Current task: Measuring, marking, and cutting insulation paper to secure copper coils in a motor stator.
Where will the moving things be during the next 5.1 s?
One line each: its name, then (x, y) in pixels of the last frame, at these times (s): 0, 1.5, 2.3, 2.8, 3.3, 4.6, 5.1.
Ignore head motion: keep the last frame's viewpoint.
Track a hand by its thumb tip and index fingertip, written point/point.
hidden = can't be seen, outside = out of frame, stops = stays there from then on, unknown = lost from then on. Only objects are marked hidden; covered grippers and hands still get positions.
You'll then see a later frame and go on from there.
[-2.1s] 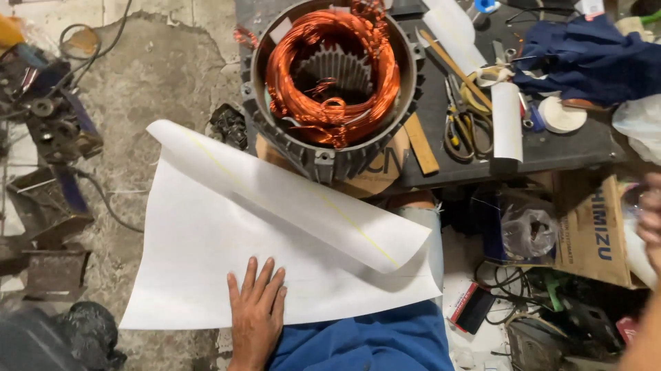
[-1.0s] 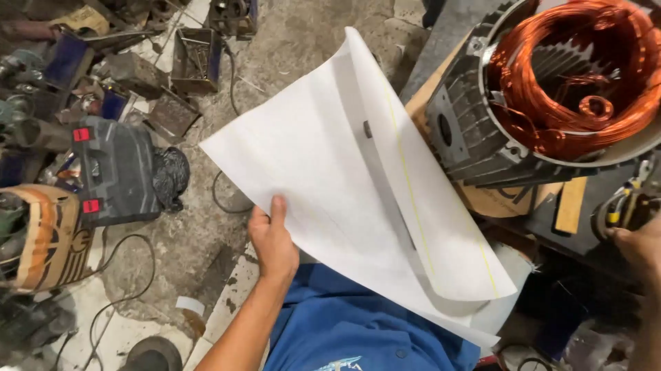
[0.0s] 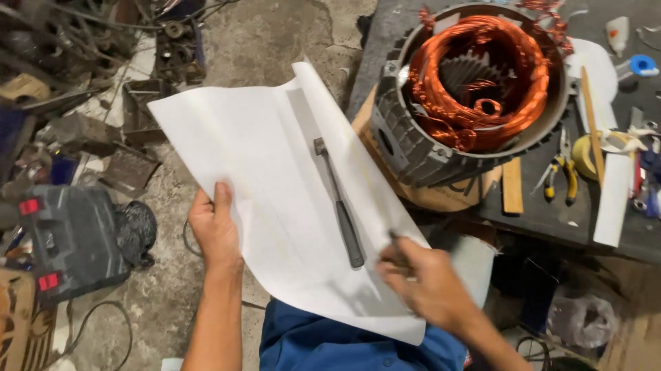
large white insulation paper sheet: (294, 196) (201, 168) (245, 173) (229, 156) (257, 146) (281, 169) (283, 172)
large metal scissors: (400, 256) (616, 222) (321, 231) (317, 194) (334, 234) (356, 292) (339, 281)
black-handled hammer with yellow tip: (340, 204) (603, 196) (570, 170) (570, 170) (570, 170) hidden hidden
left hand: (224, 182)/(230, 180) (144, 182)/(142, 181) (164, 179)/(166, 160) (173, 177)/(173, 175) (222, 147)/(214, 151) (272, 228)/(278, 226) (298, 249)/(294, 239)
right hand: (384, 266)/(390, 257) (584, 229)/(603, 225) (329, 238)/(329, 228) (309, 208)/(314, 196) (317, 256)/(326, 234) (351, 288)/(368, 320) (330, 280)/(349, 307)

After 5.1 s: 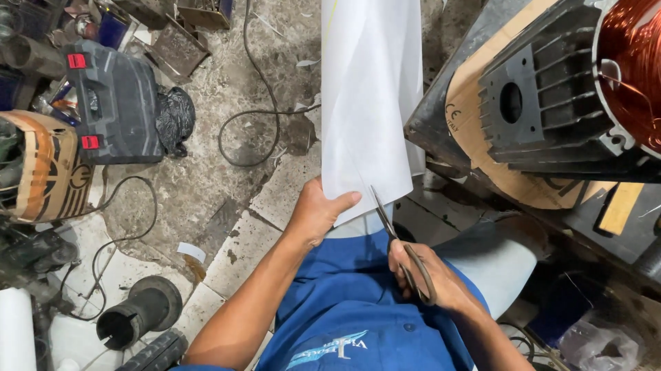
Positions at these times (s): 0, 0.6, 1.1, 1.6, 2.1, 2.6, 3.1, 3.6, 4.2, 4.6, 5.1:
large metal scissors: (399, 245) (398, 249) (397, 251) (397, 251) (396, 251) (394, 250) (392, 245) (386, 238) (382, 231) (381, 223) (380, 214)
left hand: (360, 196)/(355, 183) (360, 198)/(354, 183) (360, 200)/(352, 184) (359, 200)/(353, 186) (360, 201)/(353, 188) (360, 200)/(353, 188) (358, 200)/(352, 188) (358, 201)/(352, 189) (329, 160)/(329, 176) (330, 161)/(331, 183) (333, 162)/(335, 180)
right hand: (389, 241)/(399, 274) (387, 248)/(404, 277) (385, 248)/(402, 278) (386, 248)/(401, 279) (386, 246)/(401, 278) (385, 248)/(403, 276) (383, 245)/(399, 274) (376, 236)/(395, 266) (373, 228)/(389, 259) (370, 221)/(388, 252) (369, 216)/(385, 243)

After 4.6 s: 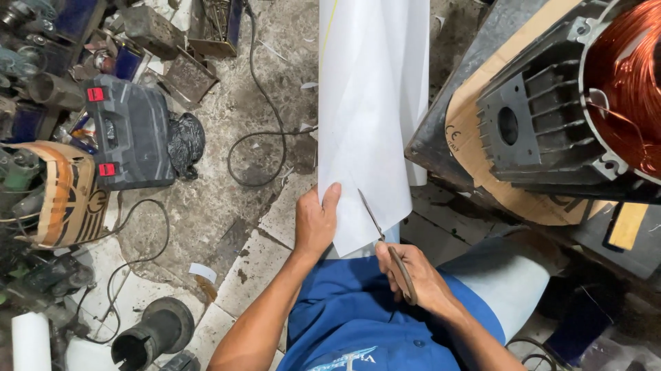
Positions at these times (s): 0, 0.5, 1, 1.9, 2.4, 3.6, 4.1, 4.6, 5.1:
large white insulation paper sheet: (369, 118) (371, 118) (374, 111) (368, 142) (373, 136) (377, 130) (371, 120) stops
large metal scissors: (386, 244) (384, 235) (382, 230) (418, 270) (390, 258) (378, 245) (372, 242) (371, 234) (368, 222)
left hand: (335, 184)/(336, 204) (337, 185)/(340, 201) (342, 181)/(336, 194) (332, 193)/(335, 197) (334, 194)/(333, 215) (338, 199)/(334, 221) (316, 162)/(317, 179) (317, 167)/(319, 171) (320, 162)/(321, 183)
right hand: (375, 242)/(394, 273) (374, 238)/(390, 264) (369, 230)/(381, 260) (421, 269)/(427, 311) (383, 252)/(393, 293) (369, 247)/(386, 272) (360, 245)/(380, 269) (362, 236)/(386, 256) (361, 223)/(382, 253)

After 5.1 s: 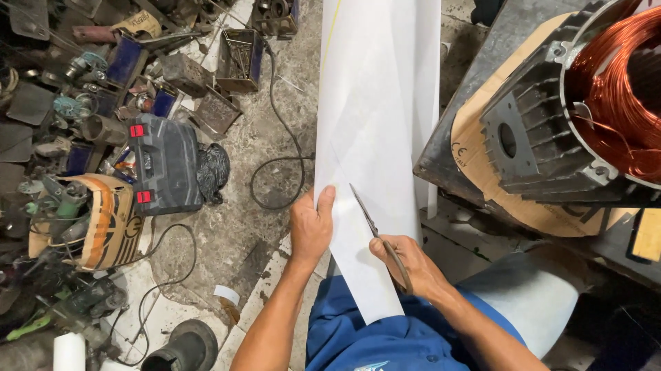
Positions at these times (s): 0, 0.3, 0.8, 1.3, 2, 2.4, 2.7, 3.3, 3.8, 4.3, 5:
large white insulation paper sheet: (375, 139) (377, 139) (363, 124) (362, 117) (356, 114) (361, 110) (364, 106) (353, 109) (351, 104) (349, 106) (345, 108)
large metal scissors: (378, 237) (378, 233) (376, 234) (373, 232) (372, 224) (373, 218) (372, 209) (373, 216) (375, 211) stops
left hand: (330, 183)/(333, 202) (332, 180)/(336, 203) (315, 165)/(320, 185) (322, 178)/(327, 197) (317, 159)/(319, 190) (319, 154)/(323, 187) (326, 157)/(329, 188) (314, 144)/(318, 178) (320, 150)/(324, 181) (323, 160)/(327, 188) (308, 147)/(313, 177)
right hand: (371, 238)/(392, 267) (373, 230)/(388, 264) (365, 238)/(393, 257) (363, 235)/(393, 249) (363, 224)/(386, 253) (368, 216)/(387, 245) (365, 209)/(384, 240) (364, 222)/(386, 241) (364, 215)/(387, 236) stops

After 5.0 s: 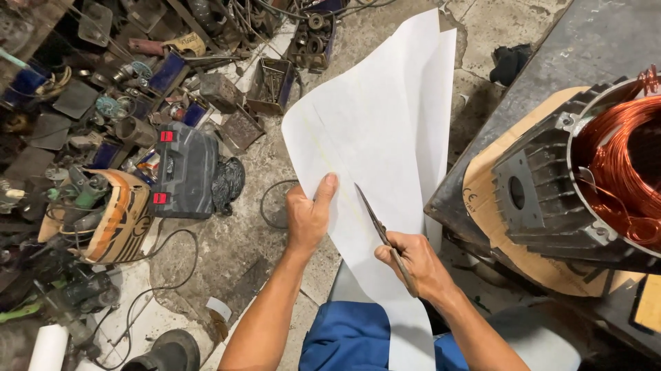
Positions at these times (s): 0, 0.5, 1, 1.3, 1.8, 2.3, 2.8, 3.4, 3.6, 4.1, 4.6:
large white insulation paper sheet: (374, 144) (373, 144) (372, 146) (373, 146) (372, 145) (376, 148) (380, 147) (390, 147) (396, 146) (419, 123) (419, 123)
large metal scissors: (385, 238) (384, 234) (384, 234) (381, 231) (380, 226) (378, 227) (374, 222) (371, 215) (371, 211) (371, 203) (471, 257)
narrow white insulation paper strip: hidden hidden hidden hidden hidden hidden hidden hidden hidden (370, 247) (405, 246)
left hand: (335, 174)/(335, 202) (335, 183)/(336, 207) (331, 174)/(328, 200) (332, 172)/(333, 197) (336, 175)/(337, 195) (323, 166)/(323, 185) (329, 174)/(329, 179) (339, 183)/(340, 189) (344, 185)/(346, 192) (350, 189)/(349, 193) (382, 202)/(392, 180)
right hand: (373, 246)/(396, 264) (372, 244)/(396, 261) (370, 243)/(395, 259) (368, 241)/(393, 257) (364, 237)/(391, 252) (365, 240)/(392, 252) (360, 232)/(387, 247) (358, 226)/(385, 243) (358, 220)/(383, 239) (356, 214)/(380, 237) (432, 242)/(482, 259)

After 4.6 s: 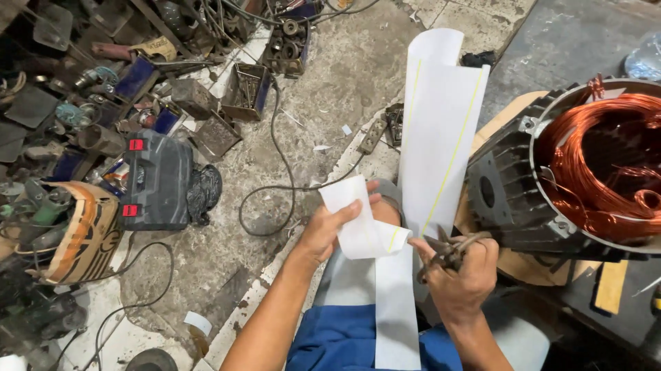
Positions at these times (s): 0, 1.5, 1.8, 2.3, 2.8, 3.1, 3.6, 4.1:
large white insulation paper sheet: (439, 139) (393, 151) (499, 228) (585, 347) outside outside outside outside
large metal scissors: (446, 255) (427, 239) (434, 243) (535, 355) outside outside outside outside
narrow white insulation paper strip: (384, 247) (386, 274) (380, 282) (485, 333) (422, 224) (467, 215) (523, 194) (526, 160)
left hand: (360, 205)/(369, 183) (342, 194)/(354, 173) (383, 262)/(407, 221) (468, 286)/(490, 289) (407, 179)/(425, 172) (443, 161)/(469, 134) (518, 115)/(550, 113) (534, 111)/(550, 135)
right hand: (409, 242)/(456, 255) (376, 257)/(426, 200) (457, 308)/(463, 241) unknown

